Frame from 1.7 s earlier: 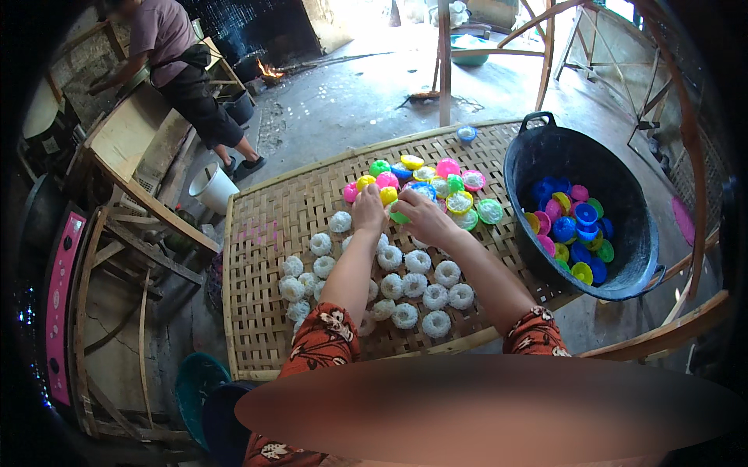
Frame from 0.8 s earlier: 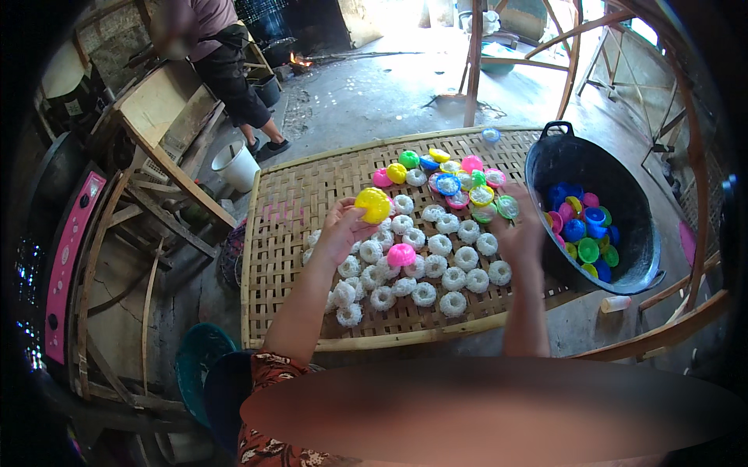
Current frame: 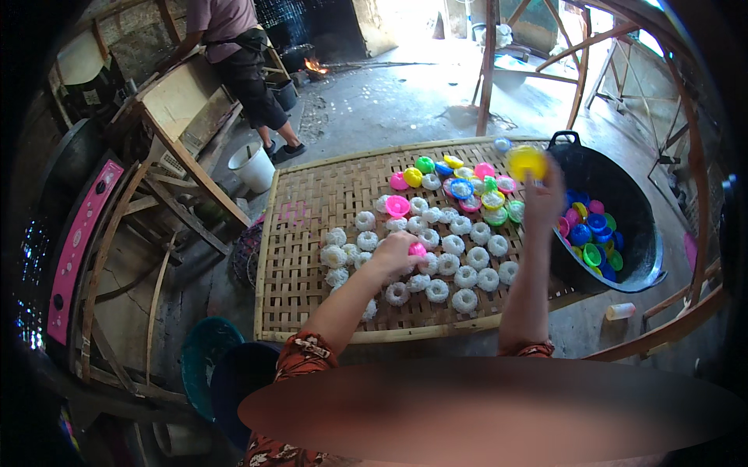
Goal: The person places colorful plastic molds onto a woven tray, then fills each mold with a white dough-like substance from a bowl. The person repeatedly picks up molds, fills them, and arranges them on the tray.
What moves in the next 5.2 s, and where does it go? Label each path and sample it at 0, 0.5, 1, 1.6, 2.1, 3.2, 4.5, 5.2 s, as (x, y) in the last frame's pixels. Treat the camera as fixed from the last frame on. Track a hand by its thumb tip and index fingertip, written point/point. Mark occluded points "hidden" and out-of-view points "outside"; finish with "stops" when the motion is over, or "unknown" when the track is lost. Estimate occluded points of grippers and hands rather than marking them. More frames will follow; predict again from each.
yellow plastic mold: (526, 162) (594, 262) hidden hidden hidden hidden hidden hidden
pink plastic mold: (416, 250) (375, 224) (328, 209) (477, 163) hidden hidden hidden hidden
pink plastic mold: (397, 207) (397, 207) (395, 180) (485, 171) hidden hidden hidden hidden
blue plastic mold: (460, 189) (460, 189) (460, 189) (460, 189) (461, 189) (475, 166) hidden hidden
yellow plastic mold: (493, 200) (493, 200) (493, 200) (493, 200) (493, 200) (493, 200) (493, 236) (494, 202)
green plastic mold: (494, 215) (494, 215) (494, 215) (494, 215) (494, 215) (494, 215) (480, 255) (440, 296)
left hand: (422, 258)/(417, 241) (384, 235)/(369, 208) (338, 210)/(318, 200) (373, 223)/(366, 189) (263, 389)/(244, 373) (249, 430)/(234, 428) (313, 355)/(294, 335) (438, 308)/(439, 283)
right hand: (524, 171)/(538, 156) (416, 200)/(420, 190) (387, 186)/(389, 177) (481, 178)/(484, 174) (471, 193)/(472, 182) (486, 159)/(487, 151) (503, 238)/(502, 235) (495, 212)/(500, 207)

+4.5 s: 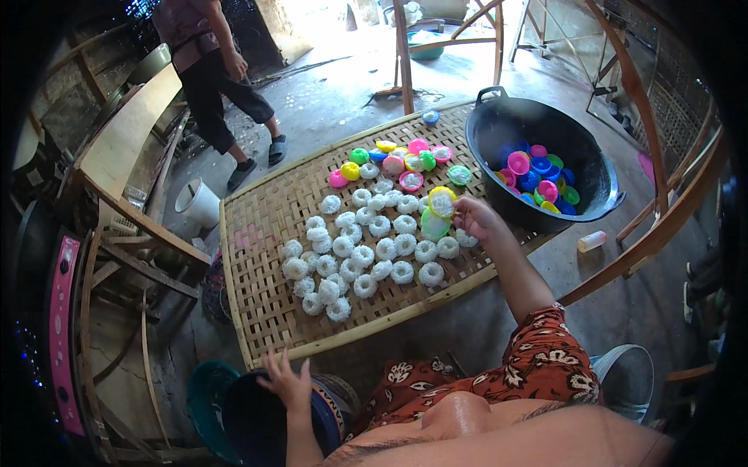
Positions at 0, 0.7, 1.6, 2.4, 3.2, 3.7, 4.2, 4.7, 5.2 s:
yellow plastic mold: (442, 202) (435, 170) (535, 173) stops
green plastic mold: (435, 224) (407, 274) (385, 276) (447, 180) (522, 142) (522, 142) (522, 142) hidden hidden
green plastic mold: (459, 175) (459, 175) (459, 175) (459, 175) (456, 168) (442, 176) (433, 156) hidden hidden
left hand: (306, 366)/(282, 352) (408, 285)/(402, 261) (360, 267)/(381, 264) (283, 320)/(293, 311) (288, 356)/(276, 353) (289, 357)/(278, 353) stops
right hand: (452, 201)/(450, 199) (438, 179)/(441, 173) (420, 252)/(416, 250) (450, 189)/(452, 171) (453, 167)/(468, 157) (448, 169)/(449, 169) (439, 164)/(443, 155) (519, 133)/(524, 117) (410, 173)/(419, 168)

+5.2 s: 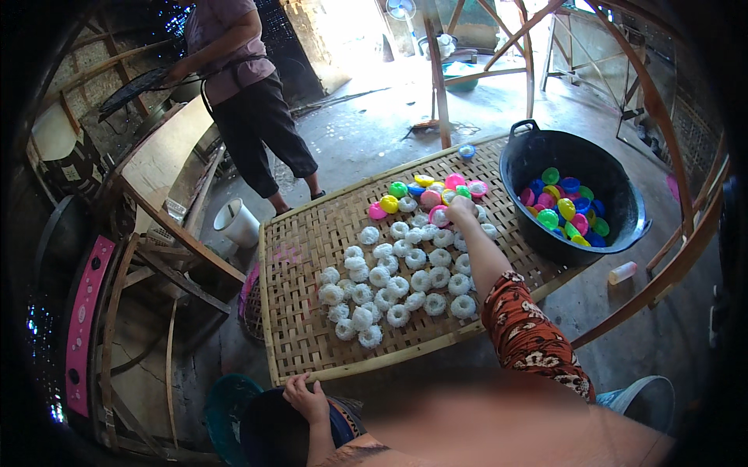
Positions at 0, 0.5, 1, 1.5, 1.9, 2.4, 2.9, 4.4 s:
pink plastic mold: (439, 216) (442, 205) (568, 179) hidden hidden hidden hidden hidden
yellow plastic mold: (449, 196) (449, 196) (449, 196) (449, 196) (449, 196) (449, 196) (440, 202) (518, 124)
left hand: (318, 385)/(307, 377) (318, 384)/(309, 378) (318, 386)/(309, 378) (318, 388)/(309, 380) (319, 387)/(309, 378) (320, 387)/(310, 379) (320, 388)/(310, 380) (429, 211)/(409, 183)
right hand: (446, 210)/(455, 206) (447, 216)/(448, 208) (507, 160)/(511, 145) (461, 193)/(469, 181) (467, 192)/(468, 170) (466, 191)/(471, 190) (447, 202)/(453, 196) (470, 179)/(483, 162)

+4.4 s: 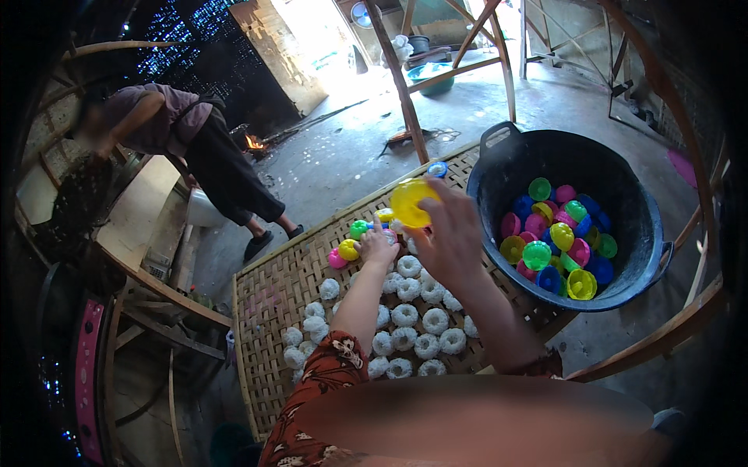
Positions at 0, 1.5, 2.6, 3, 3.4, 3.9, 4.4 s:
yellow plastic mold: (349, 249) (325, 244) (284, 342) (253, 399) (243, 418) (257, 417) (342, 393)
pink plastic mold: (337, 258) (337, 261) (294, 359) (264, 417) (254, 437) (270, 435) (381, 392)
pale pink plastic mold: hidden (418, 249) (412, 233) (413, 218) (425, 228) (490, 166) hidden
left hand: (400, 247)/(373, 218) (338, 250)/(321, 236) (263, 352)/(294, 338) (237, 409)/(263, 397) (228, 429)/(252, 417) (243, 426)/(269, 413) (322, 390)/(352, 376)
right hand: (423, 226)/(434, 203) (413, 248)/(422, 232) (413, 238)/(411, 229) (412, 232)/(412, 216) (424, 240)/(423, 226) (473, 190)/(470, 164) (388, 388)/(380, 377)

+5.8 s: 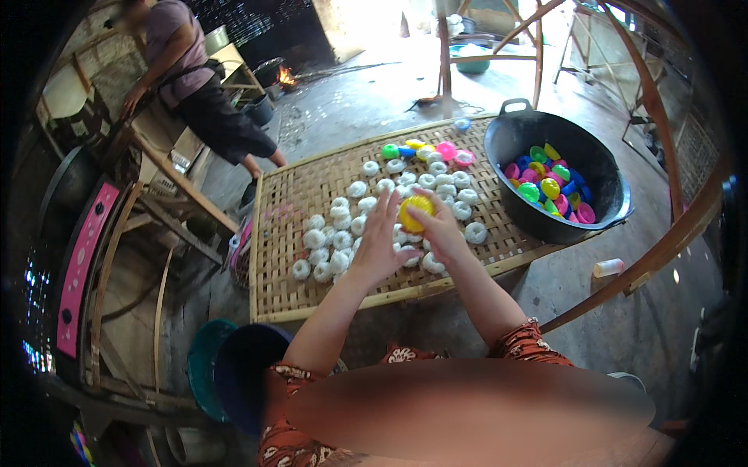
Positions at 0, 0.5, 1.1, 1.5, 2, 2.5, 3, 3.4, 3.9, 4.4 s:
pink plastic mold: (463, 158) (466, 153) (469, 149) (449, 142) (524, 171) hidden hidden hidden hidden hidden
left hand: (415, 252)/(389, 193) (293, 278)/(281, 286) (302, 284)/(279, 286) (295, 358)/(269, 334) (328, 406)/(310, 383) (313, 374)/(299, 356) (315, 357)/(304, 353) (306, 356)/(289, 352) (377, 192)/(362, 178) (419, 168)/(411, 145)
right hand: (414, 204)/(417, 186) (451, 154)/(453, 149) (465, 153)/(472, 155) (458, 154)/(462, 140) (504, 243)/(513, 223) (485, 373)/(494, 359) (472, 372)/(479, 360) (451, 251)/(455, 244) (456, 180)/(457, 174) (454, 156)/(454, 145)

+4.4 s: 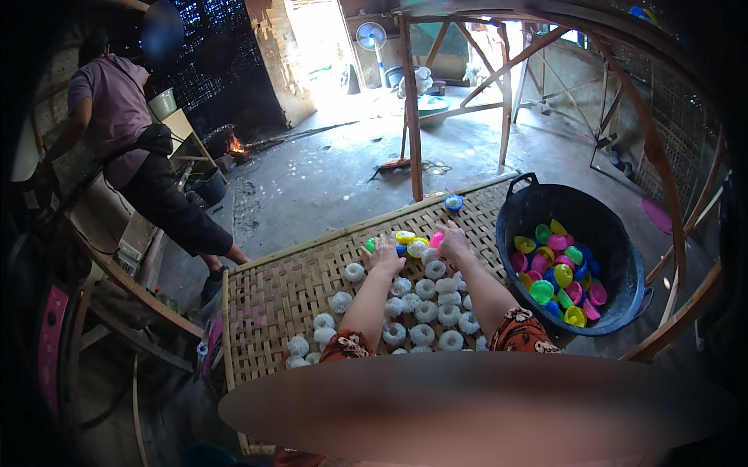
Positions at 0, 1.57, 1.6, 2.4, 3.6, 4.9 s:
blue plastic mold: (400, 249) (553, 247) (549, 257) hidden hidden hidden
yellow plastic mold: (420, 244) (420, 244) (420, 244) (448, 249) hidden hidden
yellow plastic mold: (404, 236) (404, 236) (404, 236) (405, 235) (425, 210) hidden
green plastic mold: (370, 245) (370, 245) (370, 245) (370, 245) (380, 245) (199, 427)
blue plastic mold: (453, 202) (453, 202) (453, 202) (453, 202) hidden (433, 205)
left hand: (403, 261)/(390, 234) (426, 262)/(427, 236) (425, 263)/(425, 236) (418, 246)/(392, 220) (389, 254)/(368, 229) (192, 427)/(193, 417)
right hand: (442, 241)/(440, 228) (552, 246)/(578, 206) (542, 250)/(565, 210) (442, 262)/(451, 239) (423, 222)/(434, 196) (434, 204)/(443, 208)

